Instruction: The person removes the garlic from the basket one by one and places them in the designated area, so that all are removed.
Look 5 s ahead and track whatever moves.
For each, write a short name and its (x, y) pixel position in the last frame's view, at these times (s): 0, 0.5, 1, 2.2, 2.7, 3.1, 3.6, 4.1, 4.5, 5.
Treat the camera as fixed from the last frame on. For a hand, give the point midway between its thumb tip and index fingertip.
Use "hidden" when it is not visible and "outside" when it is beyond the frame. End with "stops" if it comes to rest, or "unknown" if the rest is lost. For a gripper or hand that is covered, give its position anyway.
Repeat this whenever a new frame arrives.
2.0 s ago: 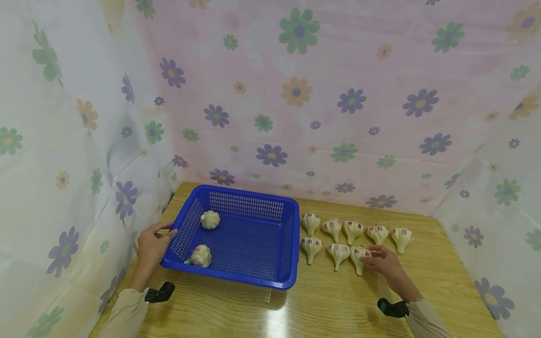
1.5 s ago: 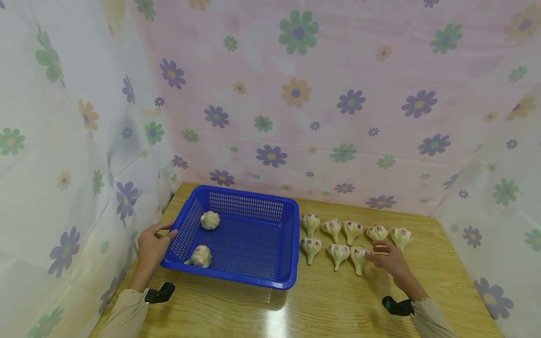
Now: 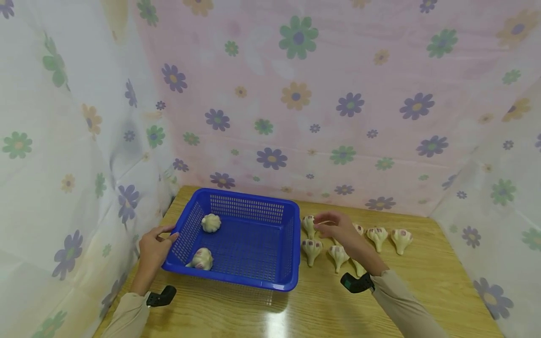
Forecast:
white garlic bulb: (211, 223) (211, 223) (211, 223) (211, 223) (210, 223) (208, 225) (204, 235) (207, 239) (218, 233) (229, 229)
right hand: (319, 223) (291, 222) (270, 220) (232, 220) (221, 216) (216, 219) (209, 231) (210, 233) (220, 225) (230, 221)

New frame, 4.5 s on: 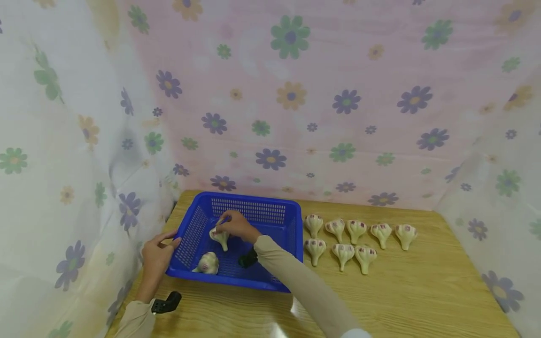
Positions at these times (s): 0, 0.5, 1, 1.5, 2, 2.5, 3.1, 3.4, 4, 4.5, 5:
white garlic bulb: (220, 236) (231, 232) (237, 232) (243, 232) (252, 233) (265, 234) (278, 236) (285, 236) (301, 236) (315, 235) (339, 235)
right hand: (221, 228) (231, 224) (240, 223) (245, 225) (255, 225) (269, 226) (282, 229) (291, 227) (307, 226) (323, 224) (348, 224)

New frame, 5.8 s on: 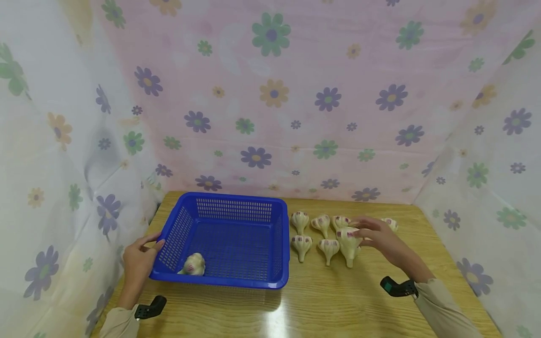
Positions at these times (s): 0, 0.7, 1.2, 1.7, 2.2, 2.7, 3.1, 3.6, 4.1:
white garlic bulb: (348, 241) (360, 245) (371, 248) (377, 252) stops
right hand: (358, 226) (371, 234) (381, 235) (383, 243) (382, 245) (380, 245) (383, 244) (387, 232) (355, 224)

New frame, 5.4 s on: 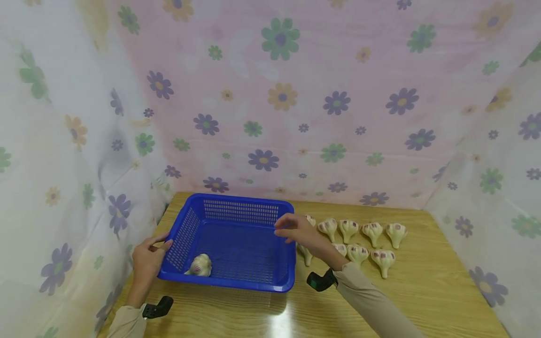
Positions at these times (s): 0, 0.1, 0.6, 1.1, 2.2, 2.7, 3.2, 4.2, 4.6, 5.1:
white garlic bulb: (200, 266) (200, 266) (200, 266) (200, 266) (200, 264) (201, 265) (207, 261) (247, 240) (259, 237) (278, 232)
right hand: (280, 231) (275, 231) (252, 235) (230, 242) (203, 262) (205, 264) (211, 260) (248, 239) (262, 233) (282, 229)

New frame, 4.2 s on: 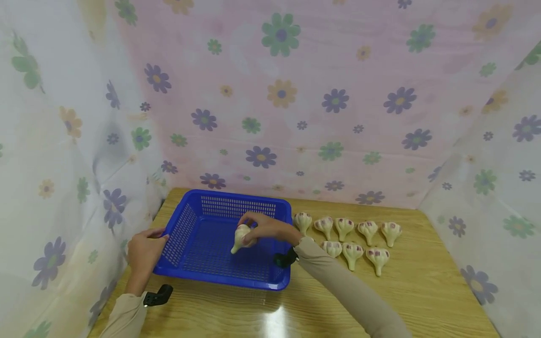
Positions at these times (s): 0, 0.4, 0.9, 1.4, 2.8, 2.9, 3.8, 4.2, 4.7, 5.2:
white garlic bulb: (243, 237) (256, 234) (275, 229) (295, 231) (336, 238) (341, 239) (365, 249) (372, 252) (376, 254) (385, 254)
right hand: (245, 236) (259, 231) (279, 226) (300, 226) (342, 231) (346, 231) (373, 240) (380, 243) (385, 242) (392, 243)

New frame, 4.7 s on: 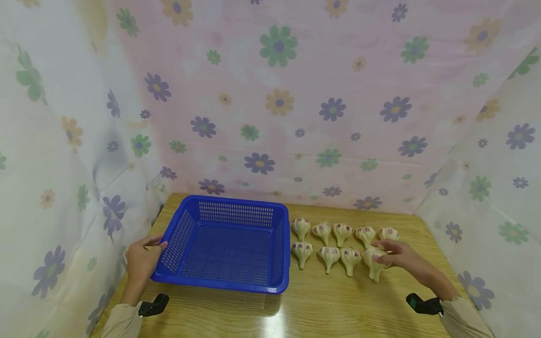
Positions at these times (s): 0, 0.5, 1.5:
white garlic bulb: (374, 259) (382, 260) (398, 260)
right hand: (382, 248) (389, 249) (403, 252)

